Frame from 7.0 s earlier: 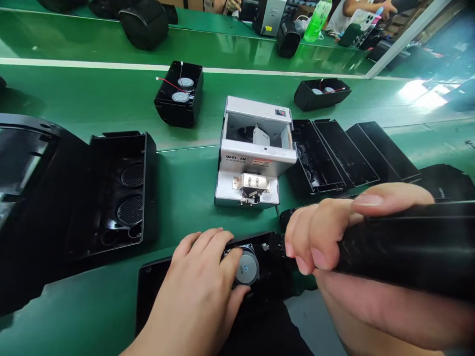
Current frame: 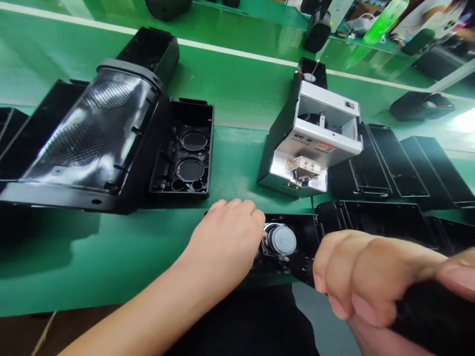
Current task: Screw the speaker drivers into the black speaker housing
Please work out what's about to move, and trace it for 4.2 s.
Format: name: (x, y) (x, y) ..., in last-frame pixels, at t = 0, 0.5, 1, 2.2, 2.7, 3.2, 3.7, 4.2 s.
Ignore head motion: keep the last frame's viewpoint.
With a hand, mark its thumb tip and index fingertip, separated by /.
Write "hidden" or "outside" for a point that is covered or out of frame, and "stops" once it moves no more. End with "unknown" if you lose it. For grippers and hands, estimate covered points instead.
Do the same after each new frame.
black electric screwdriver: hidden (375, 299) (381, 323) hidden hidden (394, 319) (409, 328) hidden
left hand: (257, 230)/(253, 234) (258, 230)/(254, 233) (260, 232)/(254, 233) (261, 232)/(254, 234) (258, 239)/(262, 242) (266, 242)/(265, 249) (264, 238)/(261, 246) (262, 238)/(260, 245)

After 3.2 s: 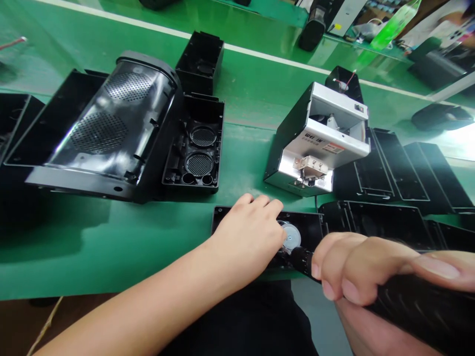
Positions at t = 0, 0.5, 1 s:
black electric screwdriver: (405, 300) (420, 305) (423, 329)
right hand: (406, 273)/(432, 289) (425, 277)/(429, 292) (442, 303)/(418, 324)

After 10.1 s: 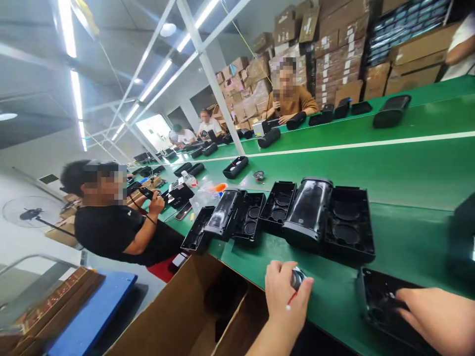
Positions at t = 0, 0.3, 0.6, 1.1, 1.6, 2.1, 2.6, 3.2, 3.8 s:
silver speaker driver with red wire: (297, 279) (308, 283) (353, 285) (426, 309) (420, 306) (424, 307) (424, 306) (459, 311) (459, 311)
left hand: (308, 282)/(301, 267) (306, 294)/(320, 276) (341, 285)/(358, 266) (409, 315)/(409, 300) (399, 311)/(403, 301) (406, 318)/(409, 302) (406, 317)/(418, 290) (452, 340)/outside (429, 325)/(456, 303)

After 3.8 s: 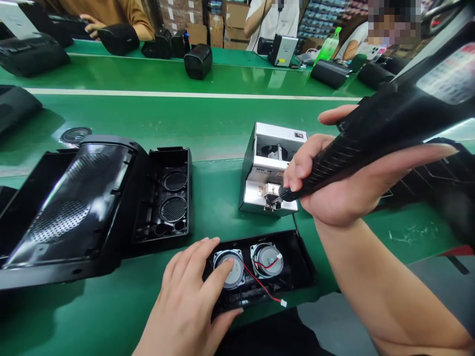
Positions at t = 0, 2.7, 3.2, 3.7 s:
left hand: (221, 292)/(232, 263) (229, 284)/(235, 262) stops

